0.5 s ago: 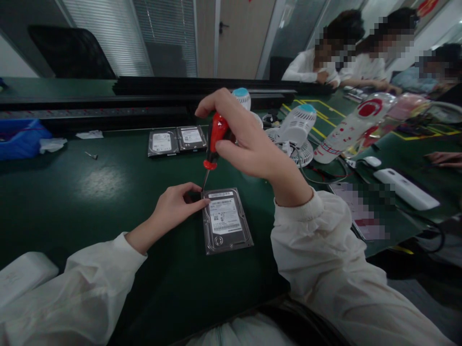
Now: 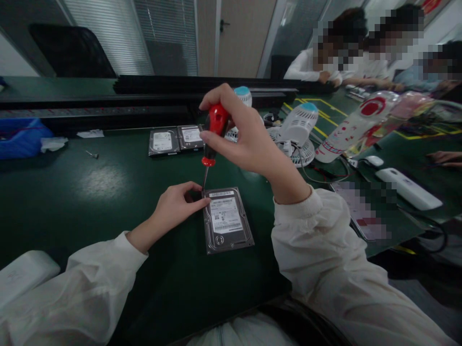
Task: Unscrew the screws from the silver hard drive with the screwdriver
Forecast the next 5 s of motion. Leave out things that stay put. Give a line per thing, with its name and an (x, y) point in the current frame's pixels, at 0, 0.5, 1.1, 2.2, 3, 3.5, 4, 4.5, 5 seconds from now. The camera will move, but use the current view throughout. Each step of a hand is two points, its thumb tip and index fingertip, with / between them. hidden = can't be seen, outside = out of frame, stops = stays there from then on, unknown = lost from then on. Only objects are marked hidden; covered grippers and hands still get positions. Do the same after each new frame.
left hand: (210, 198)/(202, 193) (210, 199)/(199, 193) (209, 199)/(199, 193) (209, 198)/(196, 197) (206, 195)/(198, 196) (202, 192)/(199, 195) stops
right hand: (203, 132)/(200, 116) (204, 124)/(195, 110) (206, 125)/(187, 105) (208, 120)/(194, 111) (213, 131)/(200, 116) (218, 137)/(203, 116) (211, 134)/(212, 122) (208, 126)/(217, 121) (217, 125)/(218, 123)

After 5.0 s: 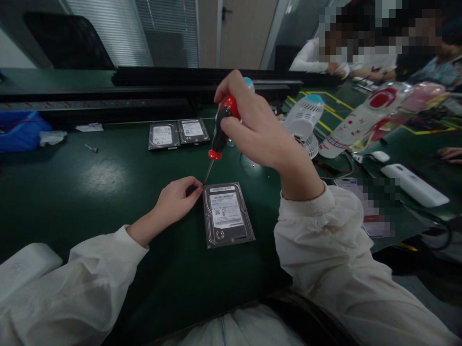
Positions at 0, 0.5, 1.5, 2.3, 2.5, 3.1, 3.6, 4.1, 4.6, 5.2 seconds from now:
left hand: (203, 188)/(202, 191) (202, 188)/(202, 191) (202, 188)/(201, 191) (202, 188)/(202, 191) (202, 188)/(202, 191) (202, 188)/(202, 191) (203, 188)/(202, 191) (202, 188)/(202, 192) (202, 188)/(201, 191) (207, 189)/(198, 181)
right hand: (218, 116)/(219, 113) (213, 118)/(218, 109) (213, 120)/(216, 110) (214, 123)/(215, 110) (213, 123)/(217, 112) (212, 127)/(210, 114) (214, 125)/(215, 112) (217, 125)/(215, 115) (202, 125)/(214, 113) (205, 115)/(196, 99)

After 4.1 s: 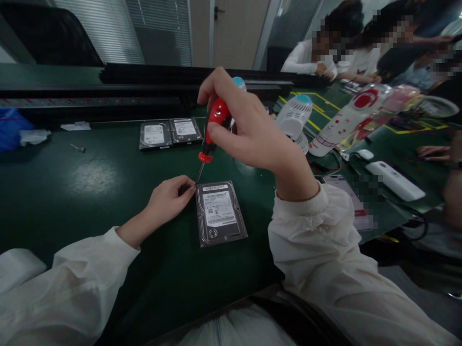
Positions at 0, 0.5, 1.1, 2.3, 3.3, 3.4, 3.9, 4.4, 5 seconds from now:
red and black screwdriver: (209, 141) (208, 141) (203, 138) (192, 140) (201, 139) (199, 140) (197, 137) (207, 140) (211, 141)
left hand: (195, 187)/(195, 191) (195, 187)/(194, 190) (200, 188)/(191, 180) (203, 191)/(197, 183) (204, 192)/(195, 186) stops
right hand: (206, 122)/(204, 112) (191, 122)/(204, 111) (194, 112)/(184, 96) (185, 107)/(171, 75) (192, 104)/(178, 85) (194, 106)/(172, 79) (192, 110)/(175, 82) (198, 122)/(191, 87) (210, 120)/(204, 97)

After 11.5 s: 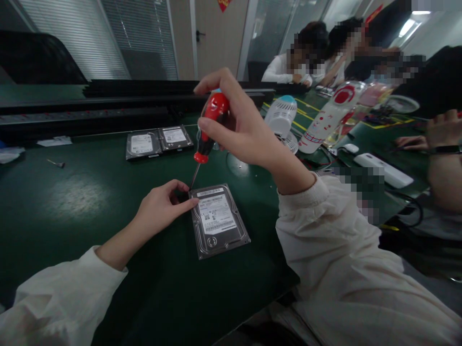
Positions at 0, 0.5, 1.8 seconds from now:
right hand: (200, 119)/(197, 95) (193, 128)/(200, 106) (202, 117)/(204, 103)

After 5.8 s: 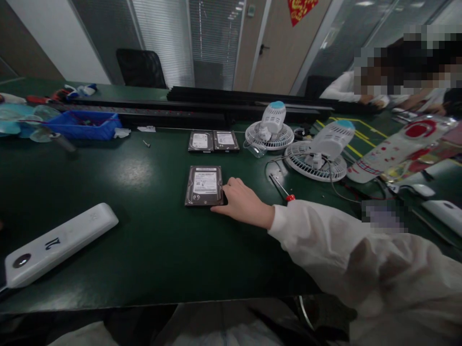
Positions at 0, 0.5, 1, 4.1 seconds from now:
silver hard drive with white label: (204, 185) (173, 165) (168, 161) (178, 137)
dark hard drive with white label: (226, 140) (226, 140) (226, 140) (231, 150)
right hand: (213, 209)/(220, 195) (178, 184)/(188, 174) (174, 177)/(180, 168) unknown

